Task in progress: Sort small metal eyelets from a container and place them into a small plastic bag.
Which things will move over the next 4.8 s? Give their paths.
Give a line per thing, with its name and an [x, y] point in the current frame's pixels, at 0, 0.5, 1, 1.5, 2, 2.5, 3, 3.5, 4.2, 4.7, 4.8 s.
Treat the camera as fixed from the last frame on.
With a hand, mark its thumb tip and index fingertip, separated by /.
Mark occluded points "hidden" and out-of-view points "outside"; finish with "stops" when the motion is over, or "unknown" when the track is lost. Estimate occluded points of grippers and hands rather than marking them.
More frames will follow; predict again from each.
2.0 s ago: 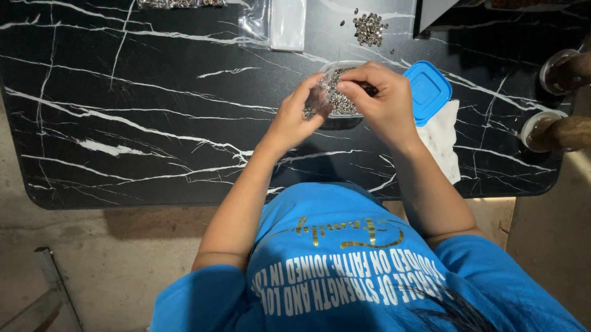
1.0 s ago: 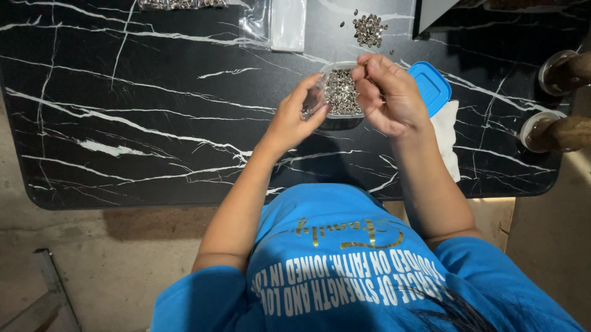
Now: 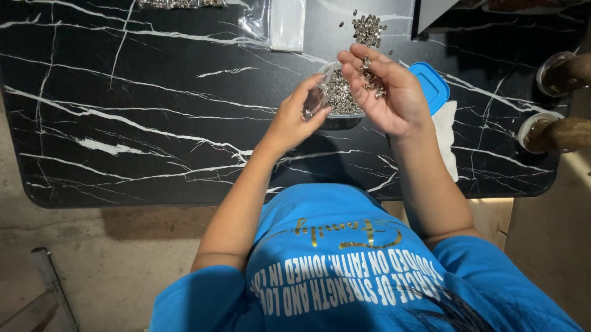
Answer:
handful of metal eyelets: [372, 80] [371, 89] [364, 91] [373, 87] [376, 91] [375, 88] [375, 86] [374, 90] [365, 95] [374, 93] [376, 93]
right hand: [376, 61]/[356, 49] [363, 69]/[352, 56] [336, 86]/[336, 70] [369, 63]/[356, 53] [375, 63]/[364, 69] [360, 68]/[356, 70] [372, 61]/[362, 54] [379, 58]/[364, 72] [357, 74]/[346, 63] [352, 77]/[338, 73] [360, 70]/[343, 71]

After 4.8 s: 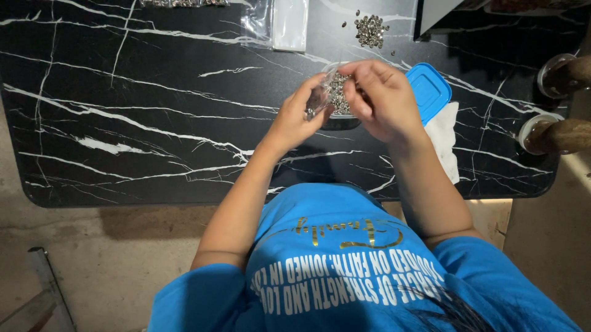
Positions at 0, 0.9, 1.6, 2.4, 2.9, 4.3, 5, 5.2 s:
handful of metal eyelets: [378, 92] [393, 89] hidden hidden hidden hidden hidden hidden
right hand: [362, 69]/[344, 70] [396, 53]/[385, 54] [372, 66]/[360, 62] [371, 55]/[362, 53] [394, 12]/[392, 11] [368, 59]/[347, 52] [348, 75]/[340, 78] [350, 70]/[335, 73]

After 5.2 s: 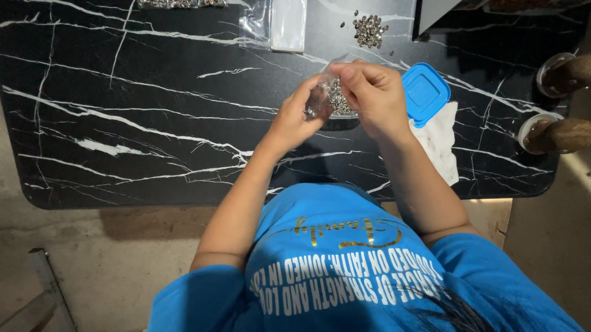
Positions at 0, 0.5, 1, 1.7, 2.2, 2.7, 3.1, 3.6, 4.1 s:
right hand: [348, 70]/[333, 73] [379, 69]/[369, 51] [377, 64]/[365, 78] [373, 67]/[360, 53] [353, 72]/[349, 72] [373, 61]/[363, 46] [372, 62]/[365, 54] [337, 79]/[333, 69] [374, 60]/[368, 46]

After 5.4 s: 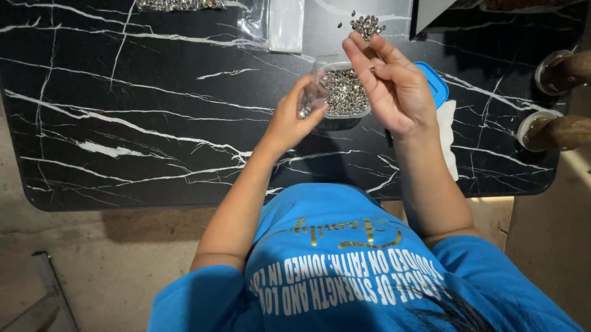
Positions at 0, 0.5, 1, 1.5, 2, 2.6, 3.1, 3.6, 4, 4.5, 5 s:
left hand: [326, 109]/[318, 76] [329, 107]/[327, 74] [327, 110]/[323, 78] [334, 107]/[329, 85] [326, 103]/[319, 72] [331, 105]/[323, 74] [327, 105]/[318, 71] stops
right hand: [377, 70]/[373, 42] [357, 82]/[338, 57] [404, 39]/[387, 6] [355, 89]/[353, 30] [342, 144]/[334, 131] [353, 102]/[362, 97] [341, 82]/[343, 71] [333, 92]/[334, 84] [366, 58]/[355, 59] [363, 66]/[353, 66] [351, 75]/[341, 73]

